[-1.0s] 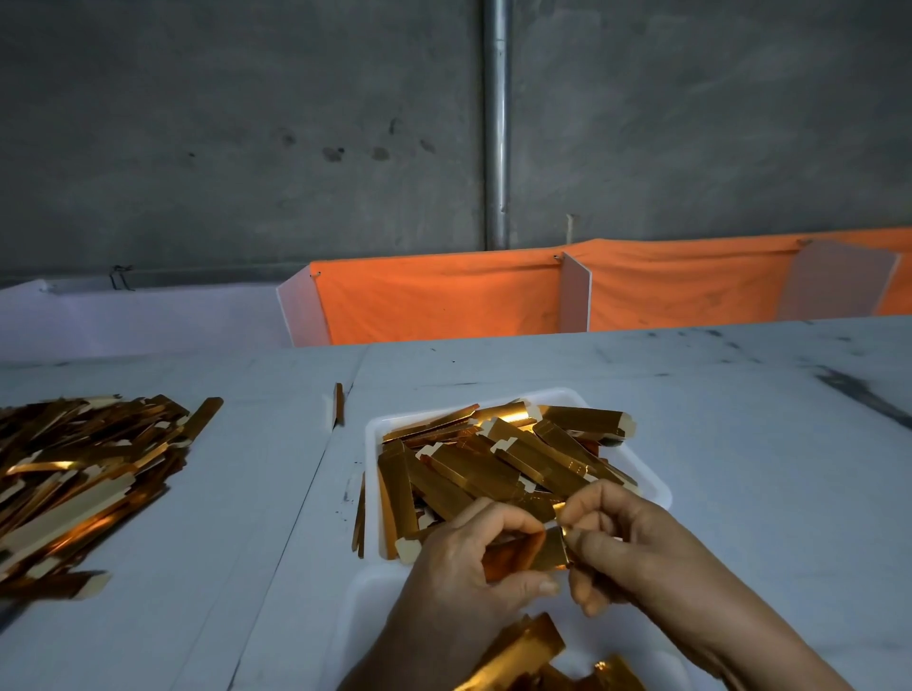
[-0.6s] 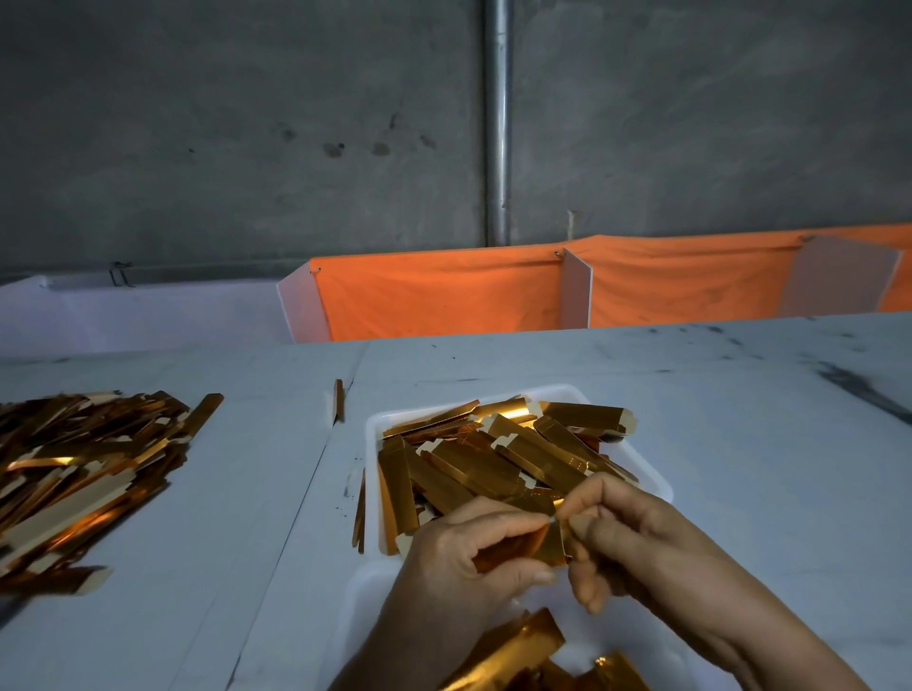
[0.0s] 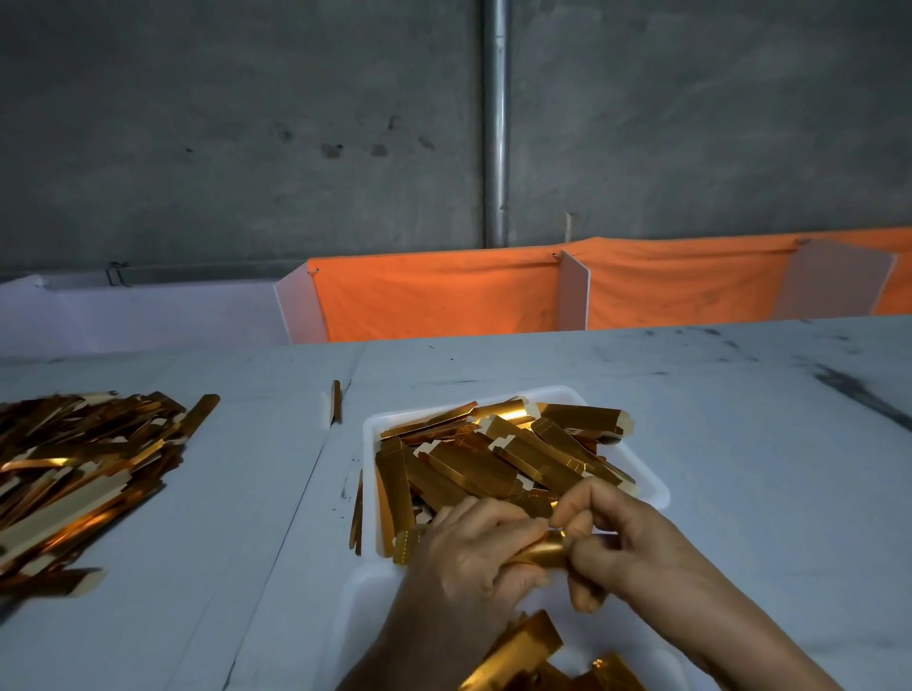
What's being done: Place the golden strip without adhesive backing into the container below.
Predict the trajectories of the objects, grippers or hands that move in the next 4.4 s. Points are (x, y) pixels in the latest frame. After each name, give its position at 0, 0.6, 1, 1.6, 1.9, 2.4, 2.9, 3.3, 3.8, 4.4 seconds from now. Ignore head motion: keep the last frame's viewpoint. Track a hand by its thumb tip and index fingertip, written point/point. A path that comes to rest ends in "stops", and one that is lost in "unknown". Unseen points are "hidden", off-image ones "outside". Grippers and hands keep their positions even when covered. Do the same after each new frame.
flat golden foil carton: (530, 549) (533, 536) (532, 534) (562, 524) (540, 521) (522, 559) (530, 548) (532, 539) (533, 537) (524, 549)
left hand: (554, 570)/(559, 526) (562, 565)/(559, 506) (570, 566)/(562, 504) (553, 565)/(587, 529) (557, 535)/(504, 468) (544, 545)/(531, 498) (578, 561)/(547, 482) (558, 545)/(551, 472) (553, 538)/(552, 463) (564, 560)/(554, 523)
right hand: (558, 541)/(548, 531) (545, 521)/(541, 522) (546, 500)/(542, 520) (566, 524)/(518, 508) (536, 582)/(520, 539) (551, 498)/(536, 483) (563, 517)/(552, 511) (565, 515)/(551, 515) (552, 528)/(552, 521) (569, 544)/(556, 527)

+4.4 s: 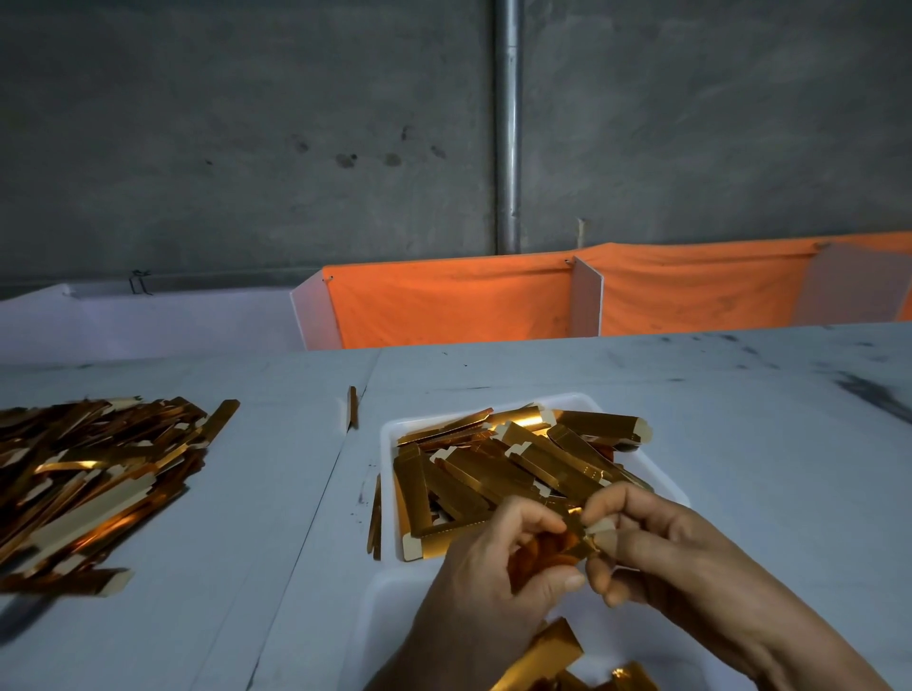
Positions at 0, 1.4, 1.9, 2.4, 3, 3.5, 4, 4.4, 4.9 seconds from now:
flat golden foil carton: (544, 556) (547, 558) (545, 559) (545, 565) (547, 561) (548, 568) (558, 653) stops
flat golden foil carton: (489, 474) (489, 474) (489, 474) (489, 474) (489, 474) (489, 474) (489, 474) (489, 474) (508, 472)
left hand: (585, 567)/(575, 530) (584, 579)/(578, 542) (588, 587)/(586, 550) (586, 586)/(590, 558) (596, 593)/(585, 538) (596, 590)/(588, 543) (557, 534)/(561, 542) (520, 535)/(513, 509) (517, 524)/(518, 496)
right hand: (590, 551)/(576, 534) (581, 548)/(574, 536) (594, 550)/(573, 537) (588, 557)/(581, 549) (598, 557)/(583, 547) (581, 547)/(590, 556) (629, 481)/(616, 495) (522, 537)/(502, 517) (552, 503)/(548, 506)

